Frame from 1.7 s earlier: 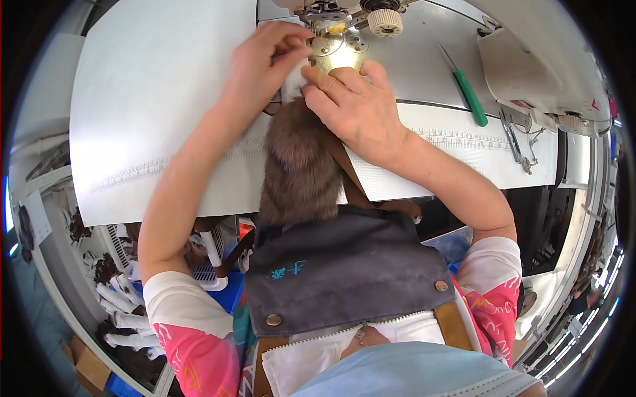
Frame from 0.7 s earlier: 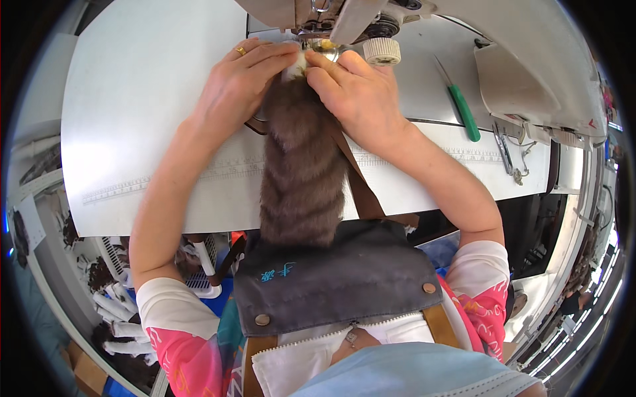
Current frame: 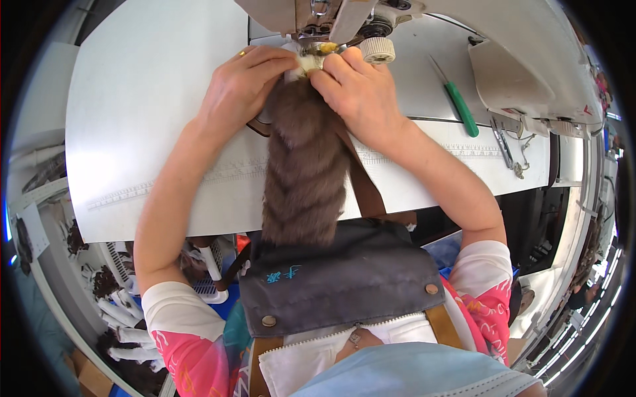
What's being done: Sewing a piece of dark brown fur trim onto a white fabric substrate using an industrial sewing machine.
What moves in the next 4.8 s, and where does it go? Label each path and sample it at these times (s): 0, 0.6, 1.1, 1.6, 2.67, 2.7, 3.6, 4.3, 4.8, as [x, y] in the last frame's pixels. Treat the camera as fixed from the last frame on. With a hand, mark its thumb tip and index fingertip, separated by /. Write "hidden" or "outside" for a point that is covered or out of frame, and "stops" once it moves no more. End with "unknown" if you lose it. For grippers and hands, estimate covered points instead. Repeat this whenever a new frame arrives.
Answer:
brown fur piece with white backing: [305, 159] [301, 179] [301, 181] [298, 188] [296, 208] [298, 207] [299, 204] [303, 197] [308, 193]
brown ribbon strip: [365, 189] [384, 183] [319, 250] [299, 250] [299, 278] [301, 277] [315, 288] [337, 231] [373, 226]
left hand: [276, 69]/[291, 59] [303, 208]/[308, 203] [294, 223]/[300, 218] [284, 204]/[291, 206] [296, 248]/[304, 238] [299, 247]/[306, 237] [303, 266]/[286, 262] [308, 115]/[309, 84] [303, 121]/[307, 93]
right hand: [325, 88]/[323, 83] [386, 205]/[393, 200] [316, 317]/[318, 302] [311, 312]/[308, 300] [358, 129]/[341, 133] [341, 123]/[327, 131] [301, 233]/[291, 229] [310, 238]/[322, 237] [441, 125]/[447, 116]

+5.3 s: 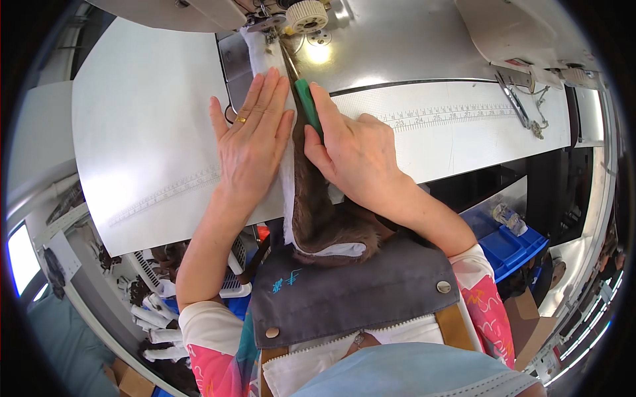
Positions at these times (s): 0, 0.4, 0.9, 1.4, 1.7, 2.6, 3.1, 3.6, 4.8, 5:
brown fur piece with white backing: [303, 179] [305, 180] [306, 179] [305, 179] [305, 179] [307, 175] [304, 170] [305, 175] [302, 165] [295, 159]
green-handled awl: [307, 101] [303, 109] [315, 89] [324, 106] [314, 89] [317, 129] [339, 125] [324, 140] [311, 123] [308, 111]
left hand: [286, 112]/[282, 78] [284, 111]/[284, 77] [281, 112]/[285, 78] [281, 112]/[283, 78] [281, 111]/[285, 77] [285, 107]/[289, 78] [286, 111]/[284, 82] [282, 113]/[286, 85] [283, 99]/[285, 77] [278, 84]/[280, 63]
right hand: [311, 130]/[314, 86] [317, 132]/[310, 90] [326, 114]/[324, 76] [334, 129]/[321, 90] [325, 116]/[328, 79] [342, 154]/[317, 113] [344, 154]/[336, 111] [341, 159]/[323, 120] [337, 145]/[311, 103] [331, 134]/[308, 93]

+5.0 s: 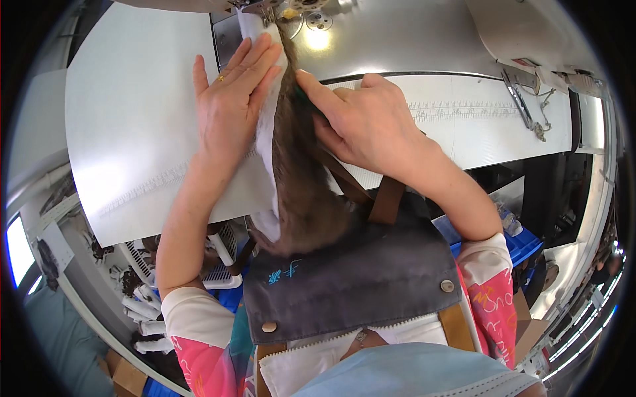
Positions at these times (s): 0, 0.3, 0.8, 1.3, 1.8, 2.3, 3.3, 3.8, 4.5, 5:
brown fur piece with white backing: [288, 149] [287, 150] [279, 150] [285, 149] [292, 149] [292, 146] [280, 130] [284, 134] [282, 130] [275, 112]
brown ribbon strip: [376, 203] [334, 168] [326, 221] [326, 221] [326, 221] [326, 221] [329, 173] [327, 183] stops
green-handled awl: [304, 99] [334, 141] [365, 198] [304, 108] [356, 110] [303, 93] [315, 97] [357, 157] [312, 139] [307, 96]
left hand: [273, 71]/[277, 49] [270, 71]/[275, 49] [276, 118]/[276, 90] unknown
right hand: [328, 124]/[304, 80] [348, 168]/[337, 124] [377, 208]/[362, 167] [313, 133]/[307, 89] [360, 135]/[360, 94] [319, 114]/[312, 74] [326, 120]/[309, 76] [359, 181]/[347, 138] [339, 169]/[318, 126] [331, 118]/[309, 80]

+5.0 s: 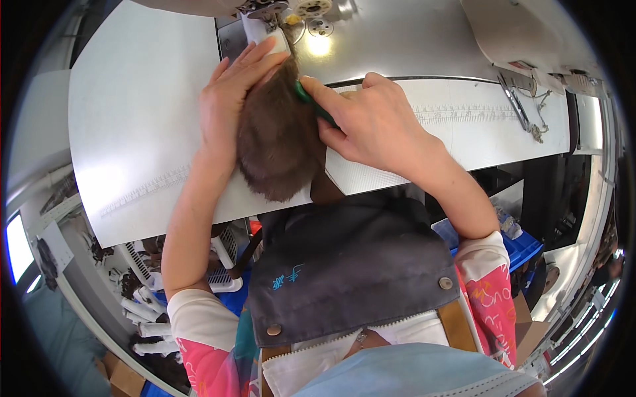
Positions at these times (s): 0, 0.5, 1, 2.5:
brown fur piece with white backing: [277, 114] [276, 118] [272, 119] [297, 122]
brown ribbon strip: [323, 184] [321, 163] [285, 205] [313, 198]
green-handled awl: [308, 99] [345, 118] [366, 202] [370, 101]
left hand: [269, 77]/[280, 57] [277, 141]/[275, 153] [266, 160]/[278, 157] [289, 114]/[290, 85]
right hand: [331, 121]/[311, 84] [321, 148]/[327, 151] [328, 203]/[343, 207] [384, 120]/[380, 88]

